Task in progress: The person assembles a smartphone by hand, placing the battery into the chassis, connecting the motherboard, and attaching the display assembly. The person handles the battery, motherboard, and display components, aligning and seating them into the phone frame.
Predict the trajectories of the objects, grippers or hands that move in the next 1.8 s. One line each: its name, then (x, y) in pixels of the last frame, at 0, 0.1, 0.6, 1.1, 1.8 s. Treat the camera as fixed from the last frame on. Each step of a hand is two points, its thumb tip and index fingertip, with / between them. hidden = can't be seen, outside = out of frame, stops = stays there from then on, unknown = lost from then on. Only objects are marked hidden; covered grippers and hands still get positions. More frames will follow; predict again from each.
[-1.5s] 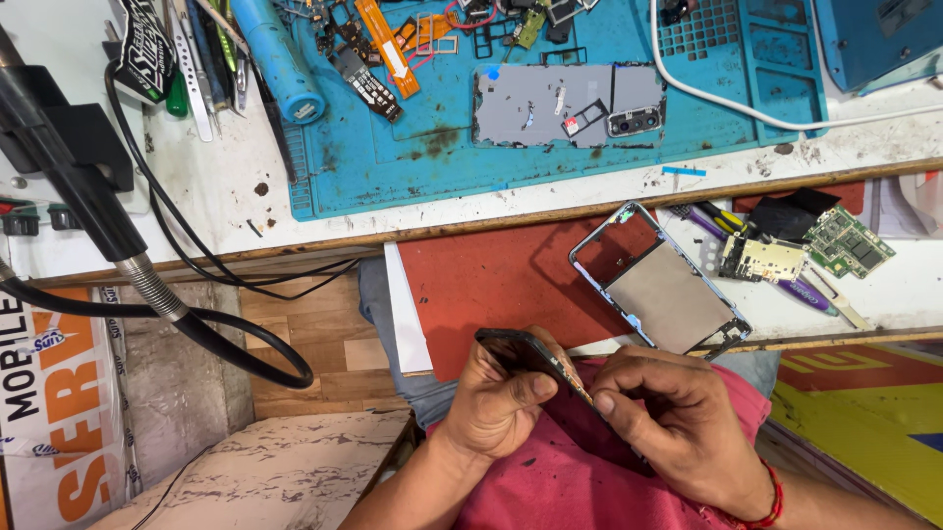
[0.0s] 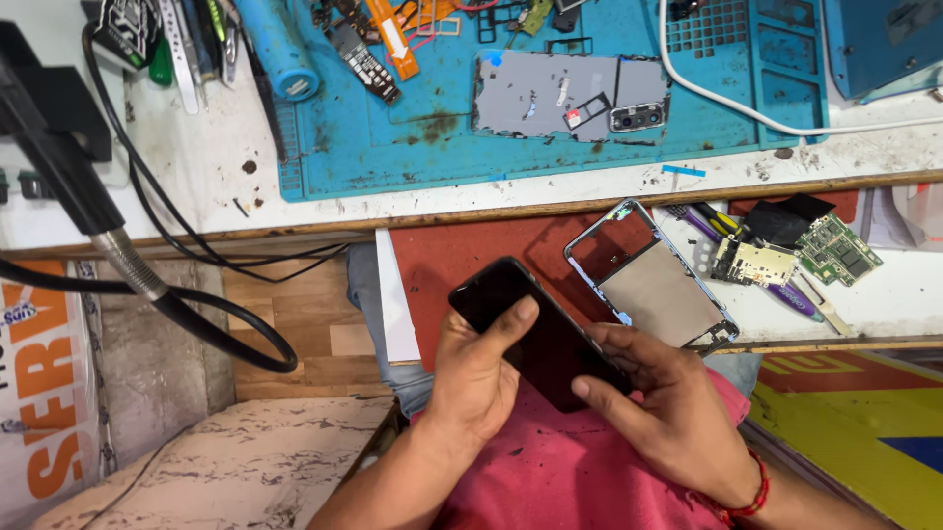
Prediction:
black Vivo smartphone with exposed back: (539, 334) (539, 333) (540, 327) (542, 322) (447, 343)
left hand: (529, 312)/(518, 293) (530, 305)/(518, 284) (517, 304)/(525, 290) (481, 292)/(502, 286) (456, 338)/(471, 271)
right hand: (584, 389)/(583, 340) (589, 379)/(587, 339) (597, 366)/(594, 328) (596, 366)/(598, 327) (570, 388)/(604, 347)

